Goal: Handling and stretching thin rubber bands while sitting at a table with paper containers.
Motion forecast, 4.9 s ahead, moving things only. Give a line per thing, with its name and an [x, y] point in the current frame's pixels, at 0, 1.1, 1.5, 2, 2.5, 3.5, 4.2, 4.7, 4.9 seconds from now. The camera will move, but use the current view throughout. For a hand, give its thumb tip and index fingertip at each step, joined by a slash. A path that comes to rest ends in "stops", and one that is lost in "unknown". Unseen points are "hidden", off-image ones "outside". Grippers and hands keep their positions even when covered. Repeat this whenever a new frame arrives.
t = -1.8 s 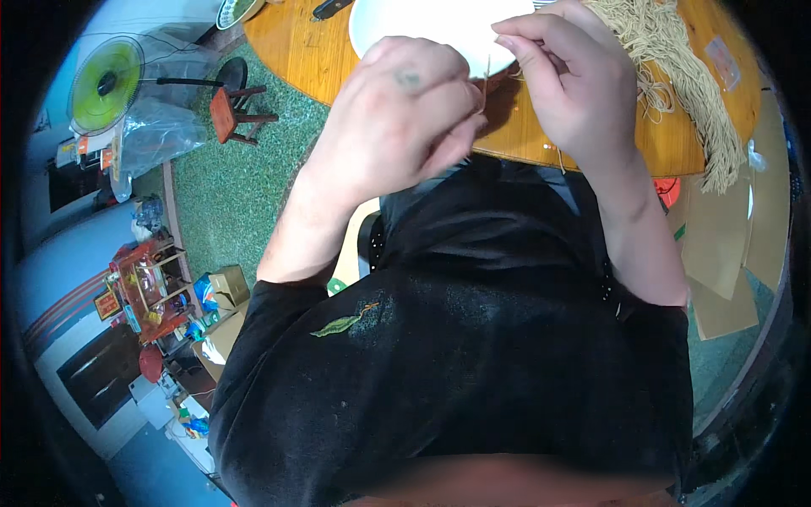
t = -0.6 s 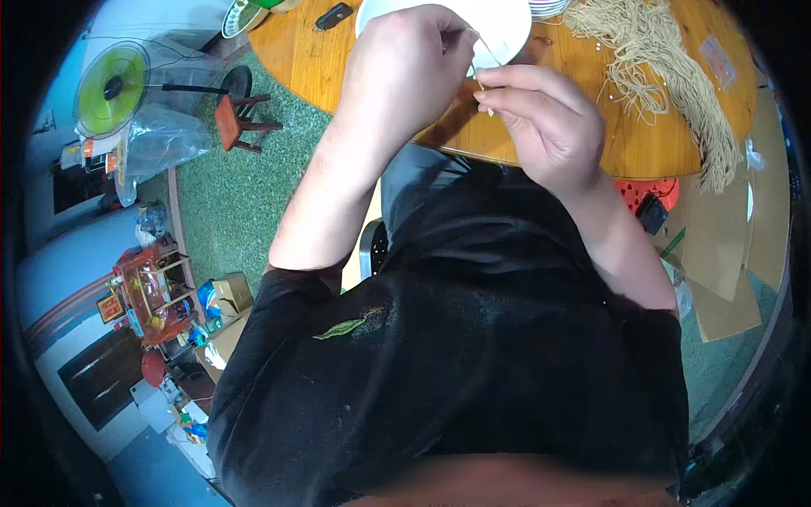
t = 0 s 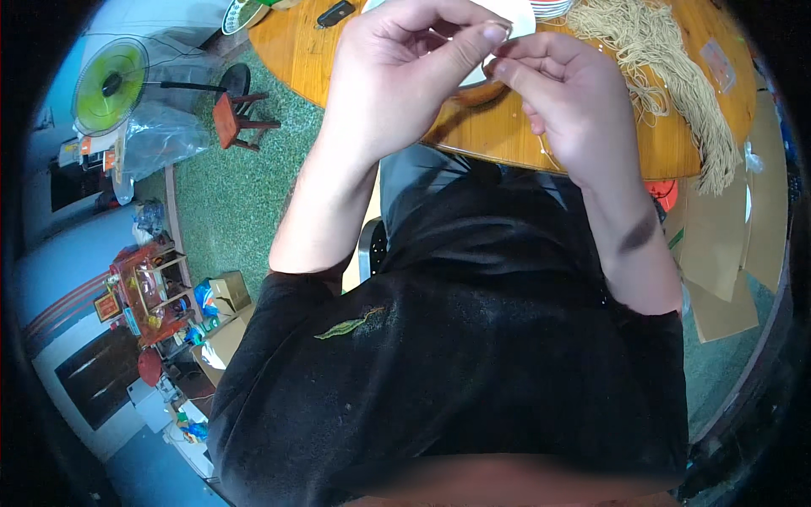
orange paper bucket with white interior: [454, 28] [450, 44] [455, 57] [450, 54] [453, 60] [449, 49] [486, 53] [442, 46] [438, 46]
beige string: [504, 41] [562, 76] [565, 89] [560, 115] [556, 133] [560, 120] [512, 112] [416, 122] [365, 89]
left hand: [486, 28]/[489, 27] [522, 104]/[524, 68] [516, 102]/[516, 77] [514, 104]/[512, 82] [528, 101]/[526, 93] [508, 139]/[529, 104] [448, 124]/[449, 114] [361, 58]/[354, 52] [346, 49]/[332, 50]
right hand: [501, 59]/[498, 62] [542, 88]/[523, 77] [550, 99]/[530, 90] [541, 101]/[542, 94] [530, 113]/[538, 109] [534, 129]/[535, 94] [574, 104]/[603, 70] [511, 159]/[517, 131] [502, 156]/[513, 119]

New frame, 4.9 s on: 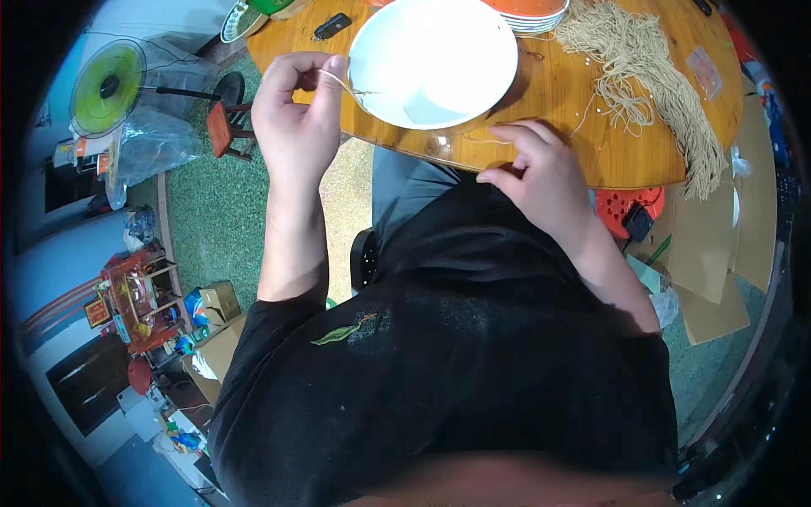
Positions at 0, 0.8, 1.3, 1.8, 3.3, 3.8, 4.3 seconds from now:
orange paper bucket with white interior: [432, 61] [419, 49] [422, 50] stops
beige string: [361, 101] [434, 125] [436, 129] [477, 133] [493, 98] [516, 104] [524, 106]
left hand: [345, 62]/[331, 62] [408, 106]/[396, 82] [420, 99]/[407, 78] [455, 103]/[354, 8] [477, 154]/[486, 145] [470, 167]/[489, 147] [472, 149]/[472, 125]
right hand: [491, 167]/[502, 132] [483, 188]/[449, 145] [472, 170]/[493, 123] [507, 203]/[499, 206] [530, 158]/[555, 134] [503, 165]/[503, 156] [513, 143]/[523, 143]

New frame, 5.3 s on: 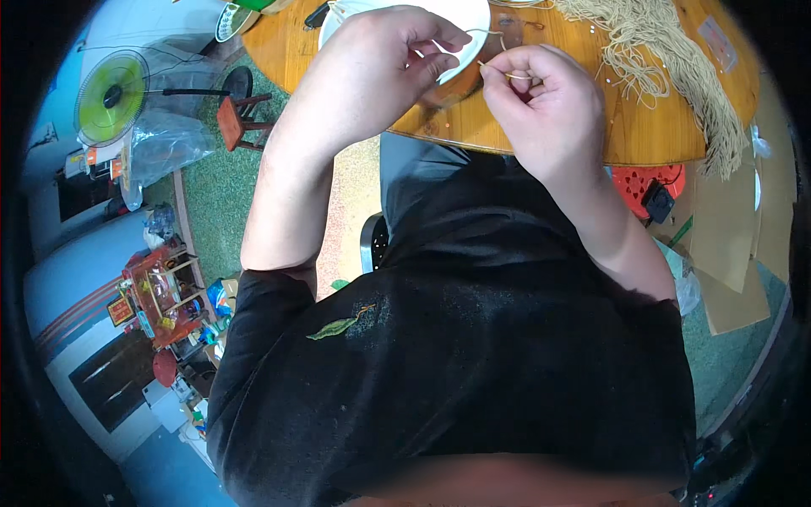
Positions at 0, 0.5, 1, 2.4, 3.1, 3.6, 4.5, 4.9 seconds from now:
beige string: [494, 38] [491, 36] [497, 14] [489, 46] [492, 50] [484, 51] [478, 42] [483, 39]
left hand: [444, 59]/[456, 43] [465, 63]/[470, 55] [457, 60]/[457, 48] [469, 62]/[471, 38] [477, 76]/[482, 42] [468, 53]/[460, 49] [466, 40]/[460, 50] [465, 30]/[462, 39]
right hand: [485, 79]/[500, 76] [484, 74]/[498, 70] [549, 36]/[563, 37] [504, 42]/[537, 46] [519, 47]/[538, 45] [500, 48]/[519, 45] [492, 47]/[500, 41] [512, 46]/[516, 44]

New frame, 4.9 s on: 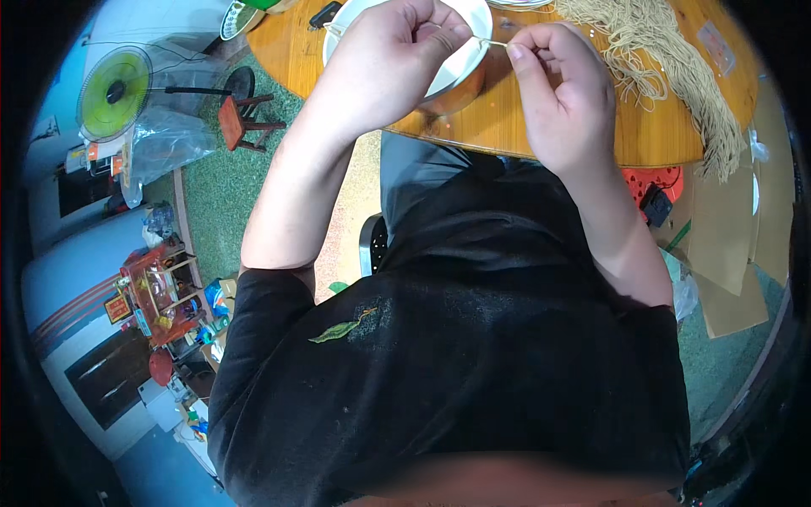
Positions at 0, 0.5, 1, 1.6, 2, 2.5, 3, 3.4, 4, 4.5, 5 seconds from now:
orange paper bucket with white interior: [408, 30] [406, 28] [401, 26] [400, 26] [404, 26] [424, 17] [409, 39] [421, 49] [425, 54] [427, 59] [431, 59]
beige string: [485, 41] [481, 44] [467, 33] [465, 33] [472, 51] [459, 31] [499, 19] [517, 38] [509, 72] [510, 88] [508, 99]
left hand: [468, 31]/[464, 40] [457, 17]/[439, 30] [459, 23]/[438, 37] [459, 18]/[438, 33] [449, 27]/[440, 32] [426, 12]/outside [493, 19]/[506, 7] [477, 51]/[524, 10] [500, 84]/[524, 54] [508, 72]/[522, 66] [502, 74]/[501, 72]
right hand: [513, 47]/[517, 45] [502, 76]/[504, 71] [486, 59]/[475, 51] [484, 57]/[478, 50] [488, 57]/[484, 58] [485, 38]/[479, 38] [493, 48]/[485, 49] [522, 66]/[509, 69] [532, 79]/[531, 67] [517, 94]/[518, 84] [517, 96]/[522, 90]

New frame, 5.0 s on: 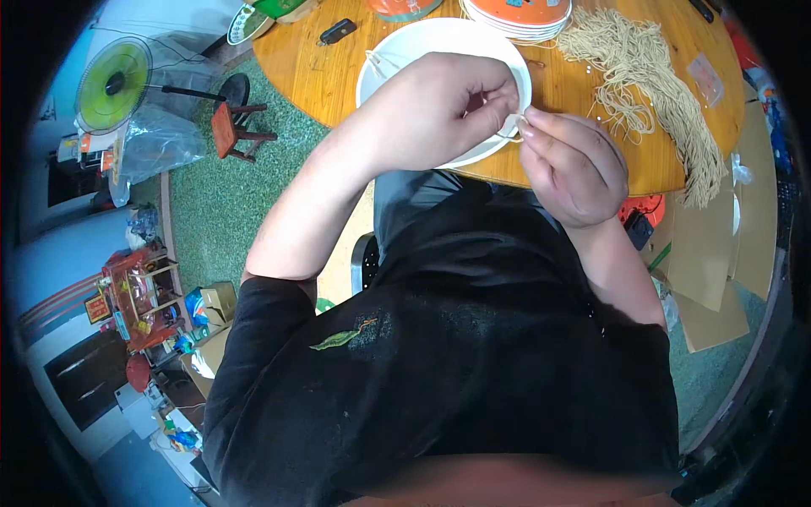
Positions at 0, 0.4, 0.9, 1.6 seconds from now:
orange paper bucket with white interior: [444, 91] [437, 90] [522, 77] outside
beige string: [512, 134] [514, 139] [439, 98] outside
left hand: [508, 111]/[507, 108] [489, 109]/[490, 95] [474, 89]/[455, 16] outside
right hand: [520, 132]/[527, 129] [527, 146]/[534, 143] [553, 204]/[670, 109] unknown

